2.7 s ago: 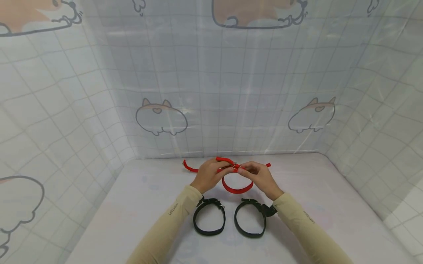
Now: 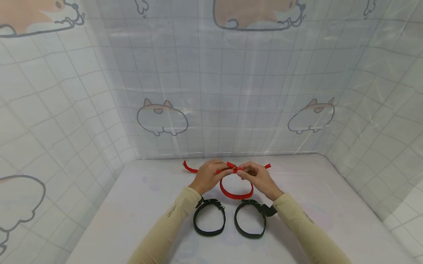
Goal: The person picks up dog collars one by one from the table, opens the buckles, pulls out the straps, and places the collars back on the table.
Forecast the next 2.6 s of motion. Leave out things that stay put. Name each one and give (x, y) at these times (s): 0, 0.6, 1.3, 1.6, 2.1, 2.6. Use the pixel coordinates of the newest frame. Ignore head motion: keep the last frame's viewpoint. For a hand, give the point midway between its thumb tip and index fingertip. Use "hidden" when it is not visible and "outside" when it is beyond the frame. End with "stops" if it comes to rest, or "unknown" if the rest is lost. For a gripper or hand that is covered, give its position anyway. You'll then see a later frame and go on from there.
red dog collar: (237, 197) (237, 198) (236, 199) (236, 198) (234, 194) (231, 181)
left hand: (227, 173) (227, 173) (226, 170) (225, 169) (221, 165) (213, 162)
right hand: (233, 173) (233, 173) (232, 172) (232, 172) (236, 166) (245, 161)

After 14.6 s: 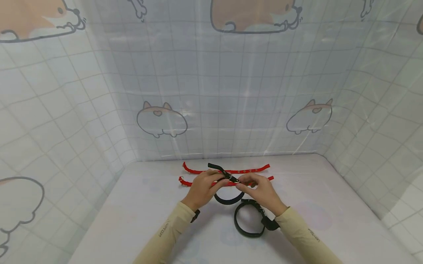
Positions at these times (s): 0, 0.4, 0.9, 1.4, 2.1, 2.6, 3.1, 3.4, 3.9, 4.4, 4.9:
black dog collar: (228, 202) (230, 205) (231, 207) (232, 208) (232, 210) stops

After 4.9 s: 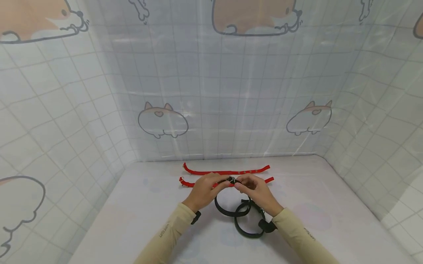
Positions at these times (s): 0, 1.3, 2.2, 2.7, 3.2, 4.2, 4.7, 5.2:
black dog collar: (232, 213) (230, 207) (227, 194) (227, 194) (227, 193) (198, 194) stops
left hand: (224, 183) (216, 175) (203, 171) (193, 174) (176, 185) (203, 181) (236, 197) (241, 205)
right hand: (231, 186) (242, 177) (250, 175) (260, 178) (269, 192) (263, 187) (259, 188) (254, 187)

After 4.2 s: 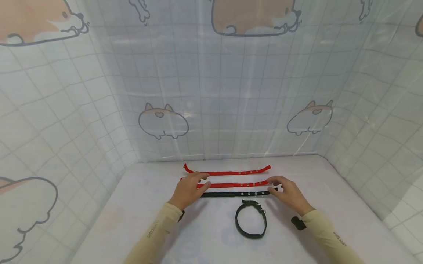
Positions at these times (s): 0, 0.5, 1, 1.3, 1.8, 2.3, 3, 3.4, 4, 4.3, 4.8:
dark green dog collar: (251, 236) (251, 236) (251, 235) (247, 234) (240, 228) (238, 219) (240, 214) (237, 216) (235, 214) stops
left hand: (204, 182) (236, 198) (242, 206) (239, 204) (236, 195) (235, 188) (235, 187) (236, 191) stops
right hand: (263, 187) (260, 188) (255, 187) (252, 189) (247, 190) (244, 191) (240, 191) (238, 192) stops

